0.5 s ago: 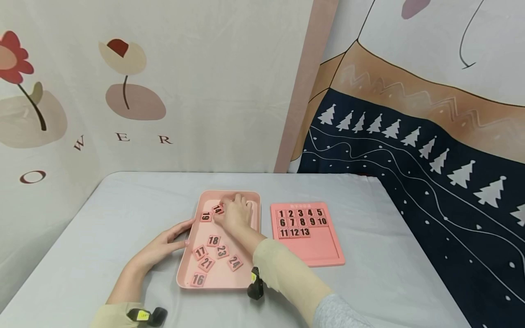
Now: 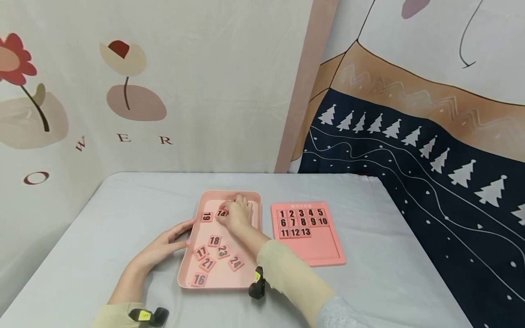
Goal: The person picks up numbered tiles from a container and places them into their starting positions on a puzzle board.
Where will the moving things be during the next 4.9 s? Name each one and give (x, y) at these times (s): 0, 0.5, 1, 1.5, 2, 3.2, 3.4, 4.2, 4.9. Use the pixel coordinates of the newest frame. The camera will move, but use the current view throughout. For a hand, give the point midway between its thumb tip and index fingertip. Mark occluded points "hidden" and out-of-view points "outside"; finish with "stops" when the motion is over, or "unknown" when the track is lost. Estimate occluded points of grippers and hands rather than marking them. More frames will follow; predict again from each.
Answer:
pink tile numbered 14: (222, 212) (221, 214) (242, 217) (281, 225) (309, 232) (316, 231) hidden hidden (316, 231)
right hand: (210, 213) (207, 215) (229, 217) (268, 226) (296, 233) (305, 231) (302, 225) (248, 209) (234, 207)

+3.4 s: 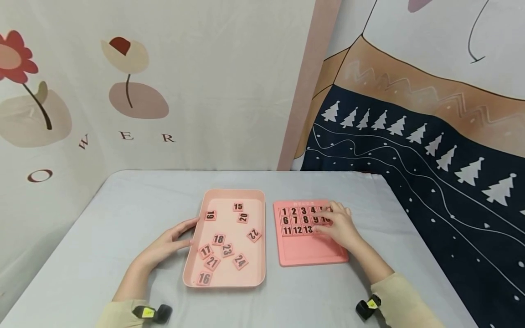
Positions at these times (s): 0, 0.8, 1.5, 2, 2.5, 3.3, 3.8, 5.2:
pink tile numbered 15: (238, 206) (238, 206) (238, 206) (238, 207) (238, 205) (258, 211) (286, 218) (329, 228)
right hand: (304, 223) (250, 208) (237, 205) (234, 207) (233, 207) (253, 211) (282, 220) (324, 229)

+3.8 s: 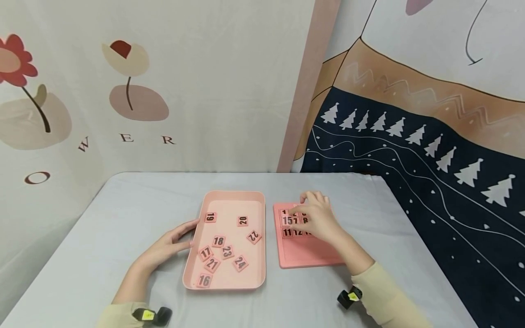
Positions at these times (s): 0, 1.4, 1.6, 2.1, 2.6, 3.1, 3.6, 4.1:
pink tile numbered 15: (286, 220) (329, 229) stops
right hand: (282, 221) (324, 231) (323, 231) (318, 228) (295, 225) (256, 243) (215, 270) (201, 279)

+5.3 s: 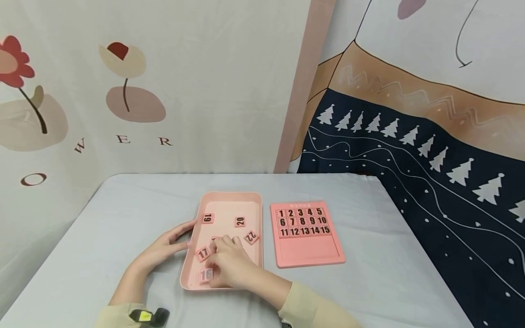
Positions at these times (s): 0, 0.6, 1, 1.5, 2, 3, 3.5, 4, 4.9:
pink tile numbered 16: (206, 275) (234, 250) (257, 245) (278, 242) (287, 244) stops
right hand: (200, 277) (228, 254) (251, 247) (273, 245) (281, 246) (262, 241) (217, 257) (196, 261) (195, 260)

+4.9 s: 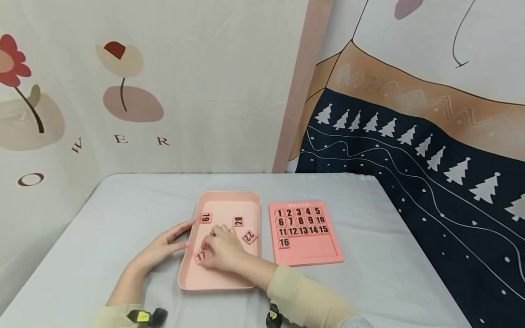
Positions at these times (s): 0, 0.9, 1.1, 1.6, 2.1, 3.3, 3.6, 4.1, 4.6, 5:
pink tile numbered 17: (201, 256) (219, 243) (233, 240) (266, 239) (291, 240) stops
right hand: (194, 259) (214, 247) (227, 243) (260, 243) (285, 242) (288, 244) (282, 240) (239, 238) (214, 244) (210, 246)

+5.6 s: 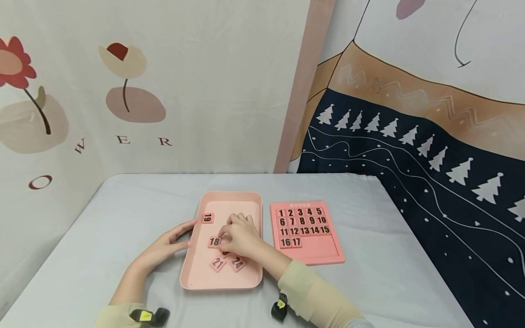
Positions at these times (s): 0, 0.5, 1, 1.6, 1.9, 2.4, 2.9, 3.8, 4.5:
pink tile numbered 18: (214, 241) (213, 243) (216, 241) (240, 234) (261, 232) (291, 235) (307, 240) (307, 242) hidden
right hand: (211, 244) (207, 246) (210, 244) (235, 236) (257, 234) (287, 237) (302, 242) (301, 244) (274, 238)

